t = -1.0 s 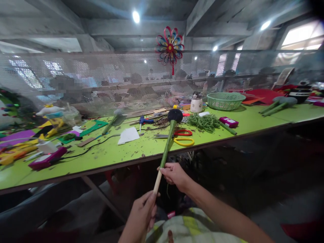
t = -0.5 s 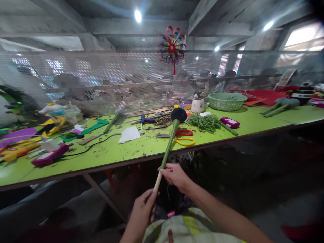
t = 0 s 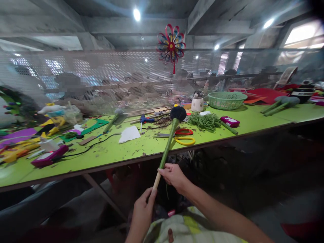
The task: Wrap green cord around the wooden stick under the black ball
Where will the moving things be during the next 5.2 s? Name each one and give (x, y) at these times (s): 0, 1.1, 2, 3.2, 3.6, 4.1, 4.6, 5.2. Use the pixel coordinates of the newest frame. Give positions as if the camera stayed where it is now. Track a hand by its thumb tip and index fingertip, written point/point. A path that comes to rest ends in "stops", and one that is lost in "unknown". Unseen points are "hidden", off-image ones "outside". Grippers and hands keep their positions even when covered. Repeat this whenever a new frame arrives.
left hand: (158, 191)/(158, 193) (158, 188)/(158, 187) (156, 185)/(161, 191) (161, 187)/(159, 190) (159, 185)/(161, 192) (158, 188)/(159, 190) (153, 185)/(160, 191) (153, 187)/(159, 193)
right hand: (158, 170)/(162, 174) (158, 170)/(161, 174) (160, 172)/(158, 174) (161, 176)/(161, 179) (163, 172)/(167, 175) (159, 172)/(162, 176) (159, 170)/(157, 174) (156, 172)/(155, 174)

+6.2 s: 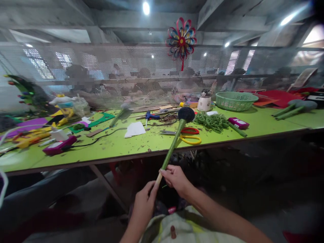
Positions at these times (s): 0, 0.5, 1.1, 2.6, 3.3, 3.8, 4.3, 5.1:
left hand: (162, 186)/(161, 186) (162, 186)/(162, 186) (160, 183)/(163, 188) (163, 179)/(161, 172) (163, 178)/(163, 173) (164, 176)/(165, 174) (162, 174)/(166, 179) (163, 176)/(163, 182)
right hand: (161, 170)/(163, 175) (161, 171)/(162, 176) (161, 171)/(165, 177) (166, 173)/(166, 175) (164, 176)/(166, 182) (167, 175)/(169, 181) stops

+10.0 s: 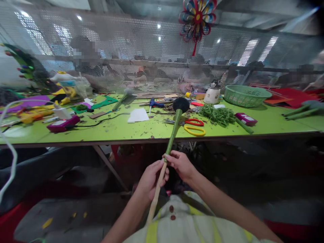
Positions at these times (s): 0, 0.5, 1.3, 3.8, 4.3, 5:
cord-wrapped wooden stick with black ball: (171, 142) (170, 146) (161, 143) (130, 123) (143, 128) (157, 124)
blue hot glue gun: (155, 104) (155, 104) (155, 104) (160, 79) (195, 122) (176, 146)
left hand: (165, 161)/(169, 165) (169, 166)/(168, 163) (161, 163)/(157, 158) (129, 143)/(128, 140) (147, 144)/(143, 140) (155, 143)/(154, 137)
right hand: (166, 157)/(165, 158) (164, 155)/(165, 158) (177, 134)/(179, 140) (161, 87)/(161, 87) (191, 133)/(186, 131) (177, 151)/(174, 149)

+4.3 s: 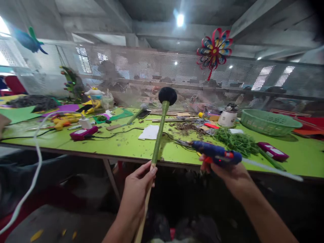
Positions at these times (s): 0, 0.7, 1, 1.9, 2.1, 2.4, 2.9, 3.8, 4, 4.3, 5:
cord-wrapped wooden stick with black ball: (157, 148) (171, 146) (172, 146) (172, 146) (172, 147) (172, 146) (172, 146) (172, 147) (173, 147) (174, 148) (161, 146)
blue hot glue gun: (217, 153) (191, 178) (190, 181) (190, 181) (190, 181) (192, 180) (191, 181) (195, 182) (195, 182) (196, 182) (201, 147)
left hand: (159, 169)/(154, 161) (168, 168)/(166, 160) (169, 169)/(167, 160) (169, 170)/(167, 161) (169, 170)/(167, 161) (168, 171)/(166, 161) (169, 171)/(167, 162) (171, 171)/(169, 163) (174, 173)/(170, 164) (174, 173)/(171, 165) (162, 170)/(157, 163)
right hand: (211, 165)/(205, 161) (192, 184)/(188, 179) (191, 186)/(187, 181) (192, 185)/(188, 184) (192, 185)/(188, 183) (193, 186)/(188, 183) (192, 186)/(188, 184) (196, 189)/(193, 188) (196, 189)/(192, 188) (196, 188)/(192, 187) (202, 155)/(200, 150)

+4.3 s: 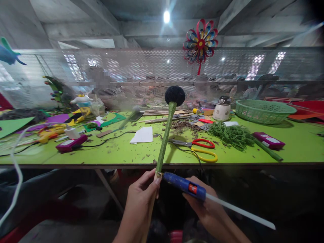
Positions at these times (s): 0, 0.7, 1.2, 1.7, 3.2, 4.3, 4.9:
cord-wrapped wooden stick with black ball: (163, 151) (149, 150) (136, 152) hidden (172, 150) (178, 154) (185, 159)
blue hot glue gun: (185, 186) (190, 147) (172, 126) (159, 120) (162, 121) stops
left hand: (163, 178)/(161, 170) (149, 177)/(146, 168) (136, 177)/(133, 169) unknown
right hand: (187, 192)/(183, 191) (193, 154)/(191, 150) (171, 130)/(171, 126) (160, 119)/(160, 117) (176, 172)/(176, 177) (176, 176)/(179, 180) (181, 182)/(180, 178)

